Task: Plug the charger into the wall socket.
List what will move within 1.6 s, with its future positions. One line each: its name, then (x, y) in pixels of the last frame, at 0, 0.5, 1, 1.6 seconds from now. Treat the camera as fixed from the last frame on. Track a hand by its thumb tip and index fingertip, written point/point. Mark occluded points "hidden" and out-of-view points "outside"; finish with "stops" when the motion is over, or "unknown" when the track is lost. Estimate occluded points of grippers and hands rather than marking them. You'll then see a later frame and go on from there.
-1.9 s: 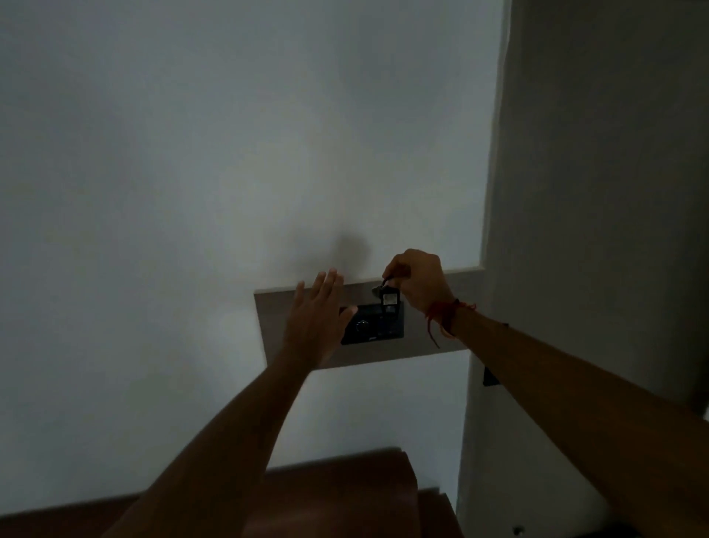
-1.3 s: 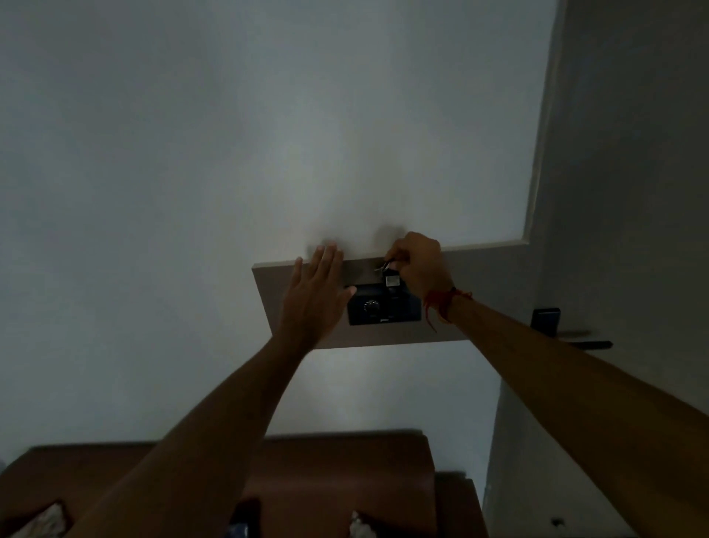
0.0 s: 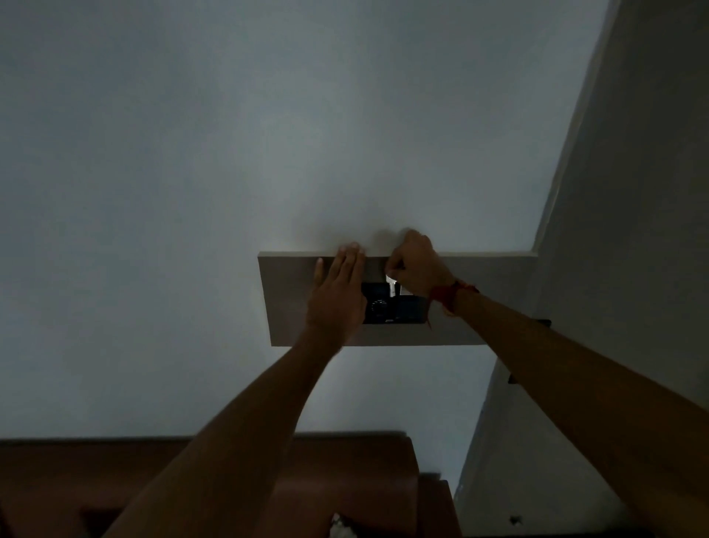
right hand: (393, 275)/(393, 276) (402, 281)/(400, 280) (415, 278)/(407, 272) (415, 285)/(410, 282)

